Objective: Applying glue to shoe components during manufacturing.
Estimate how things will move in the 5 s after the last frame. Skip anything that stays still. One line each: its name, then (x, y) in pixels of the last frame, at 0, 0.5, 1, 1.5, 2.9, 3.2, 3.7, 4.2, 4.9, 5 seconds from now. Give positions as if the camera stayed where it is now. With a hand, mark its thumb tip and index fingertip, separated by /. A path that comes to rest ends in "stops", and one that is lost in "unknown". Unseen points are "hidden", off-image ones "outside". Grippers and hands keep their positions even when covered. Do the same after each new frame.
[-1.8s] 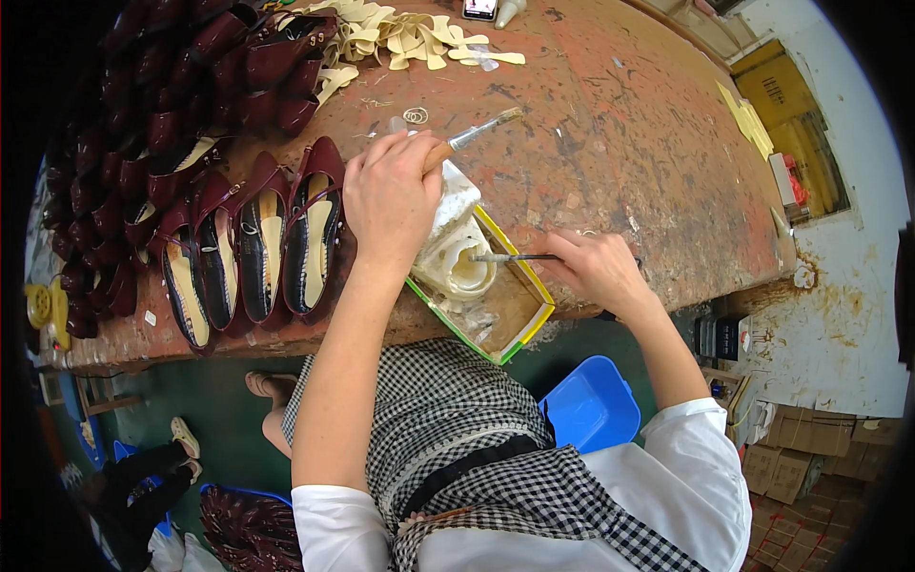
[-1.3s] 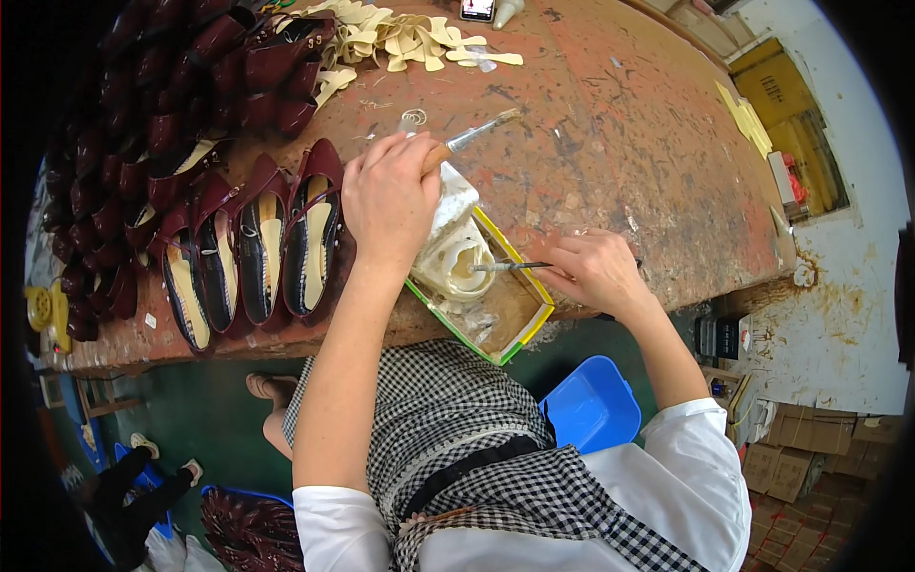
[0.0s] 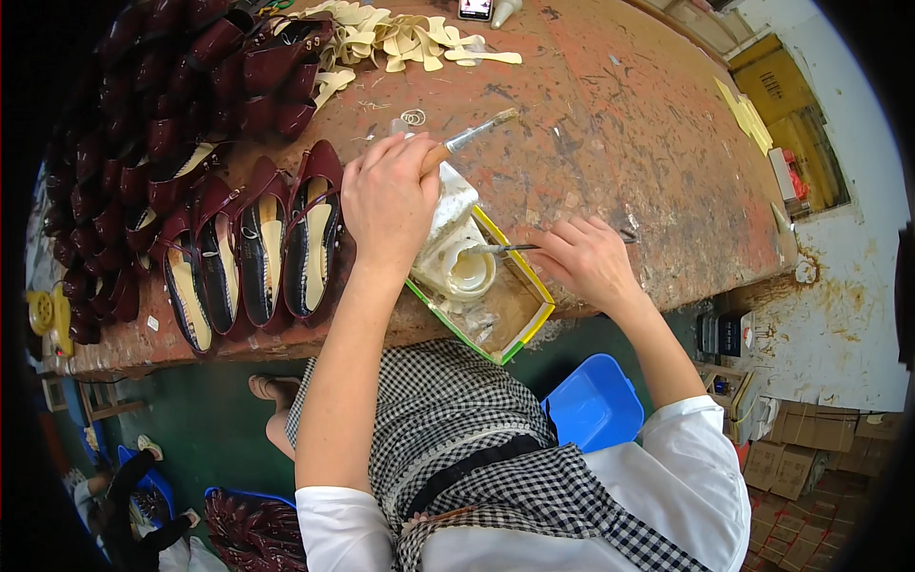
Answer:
right hand: (541, 257)/(536, 237) (544, 258)/(538, 241) (540, 261)/(539, 243) (538, 273)/(540, 259) (543, 255)/(537, 235) (541, 257)/(538, 240) (536, 262)/(535, 244) (541, 268)/(537, 255) (540, 262)/(543, 251) (541, 261)/(542, 247)

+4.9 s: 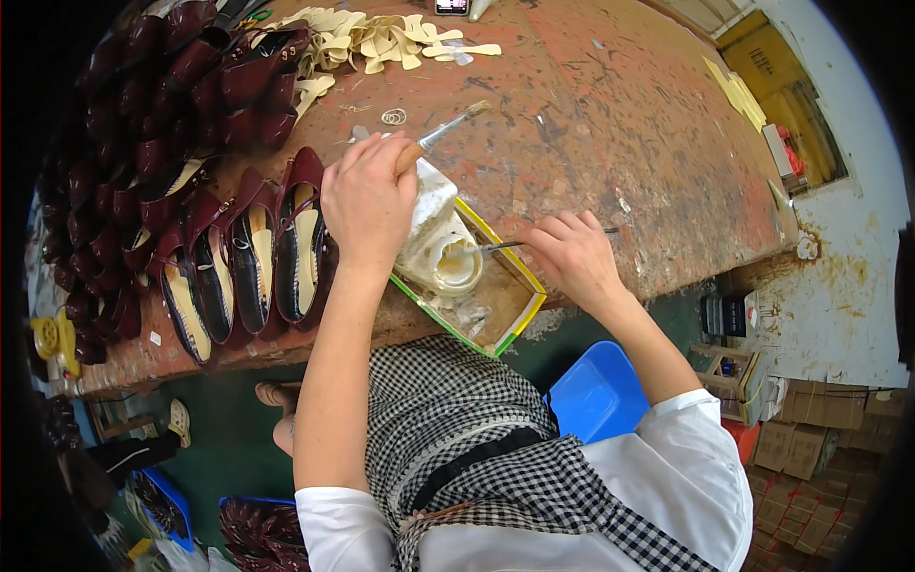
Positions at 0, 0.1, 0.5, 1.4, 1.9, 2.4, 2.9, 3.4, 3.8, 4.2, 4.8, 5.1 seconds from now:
black L-shaped metal rod: (532, 242) (532, 239) (532, 247) (518, 238) (519, 233) (519, 233) (518, 230) (526, 240) (514, 238) (514, 239) (516, 228) (513, 227)
right hand: (530, 252)/(533, 240) (531, 251)/(531, 236) (522, 255)/(526, 242) (515, 247)/(509, 234) (514, 242)/(505, 229) (517, 242)/(505, 229) (516, 239)/(508, 226) (514, 247)/(514, 233) (502, 247)/(505, 234) (505, 245)/(506, 236) (510, 241)/(500, 230) (507, 240)/(503, 227)

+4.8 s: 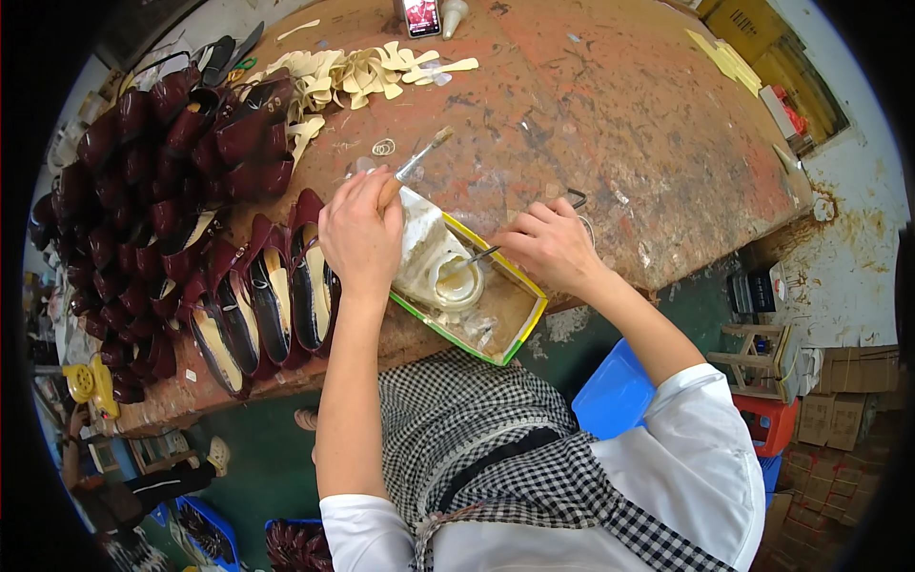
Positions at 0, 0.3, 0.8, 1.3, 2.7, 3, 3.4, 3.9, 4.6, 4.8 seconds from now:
black L-shaped metal rod: (516, 237) (512, 238) (510, 244) (510, 249) (510, 241) (501, 235) (505, 240) (512, 243) (497, 233) (501, 243)
right hand: (512, 251)/(501, 242) (509, 251)/(503, 239) (505, 251)/(501, 243) (509, 255)/(503, 247) (505, 250)/(500, 241) (499, 248)/(488, 240) (503, 249)/(496, 243) (500, 261)/(501, 248) (488, 250)/(494, 243) (489, 251)/(498, 238)

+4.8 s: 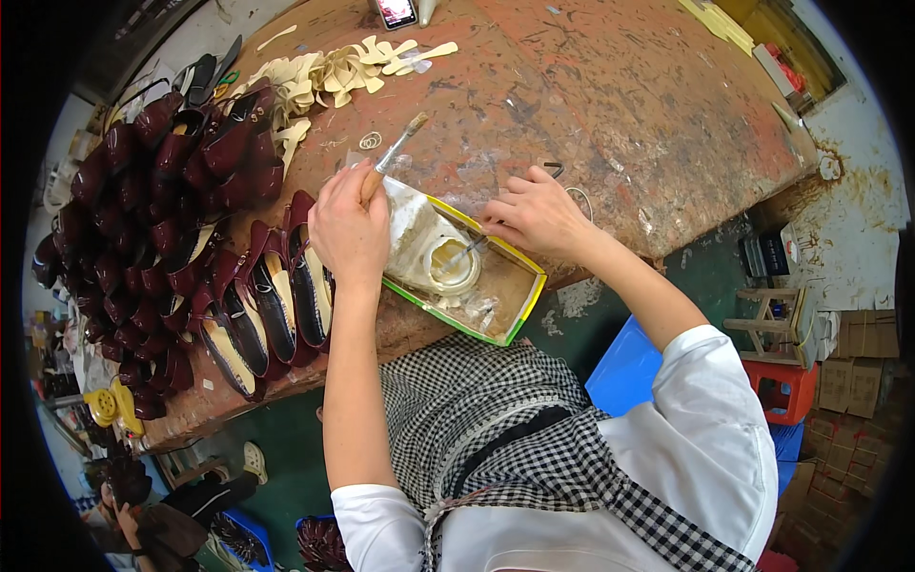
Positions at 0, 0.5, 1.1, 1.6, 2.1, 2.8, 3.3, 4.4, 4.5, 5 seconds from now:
black L-shaped metal rod: (500, 225) (492, 212) (495, 212) (491, 214) (492, 214) (487, 211) (486, 211) (497, 216) stops
right hand: (489, 234)/(497, 220) (487, 227)/(490, 219) (479, 231)/(484, 216) (477, 232)/(483, 217) (478, 234)/(485, 219) (476, 231)/(478, 217) (471, 232)/(474, 218) (490, 230)/(493, 220) stops

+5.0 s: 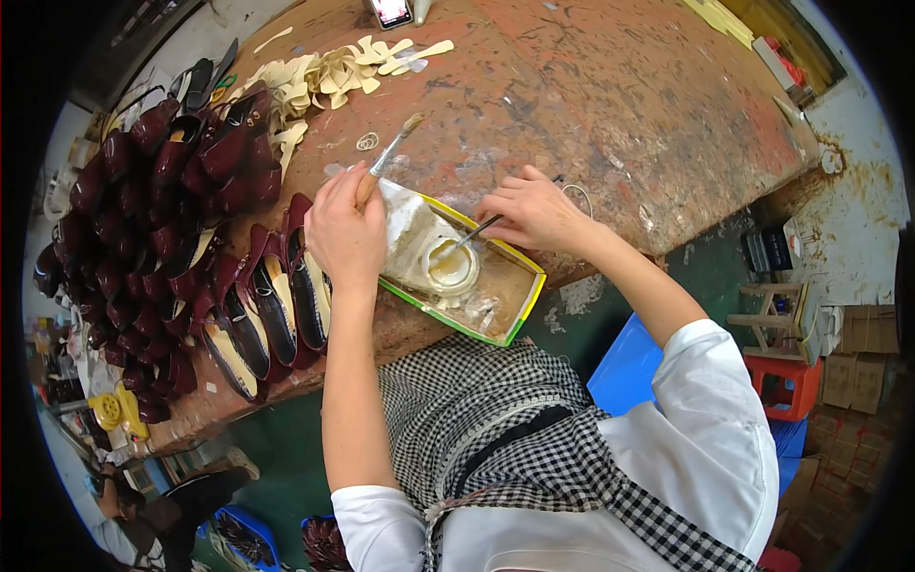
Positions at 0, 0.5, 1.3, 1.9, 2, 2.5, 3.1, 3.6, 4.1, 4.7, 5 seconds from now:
wooden-handled glue brush: (383, 159) (413, 141) stops
black L-shaped metal rod: (499, 217) (490, 216) (486, 222) stops
white plastic glue jug: (415, 235) (413, 214) stops
yellow and green cardboard tray: (460, 275) (439, 258) stops
left hand: (371, 187)/(363, 167) (392, 158)/(401, 138) (387, 156)/(386, 136) stops

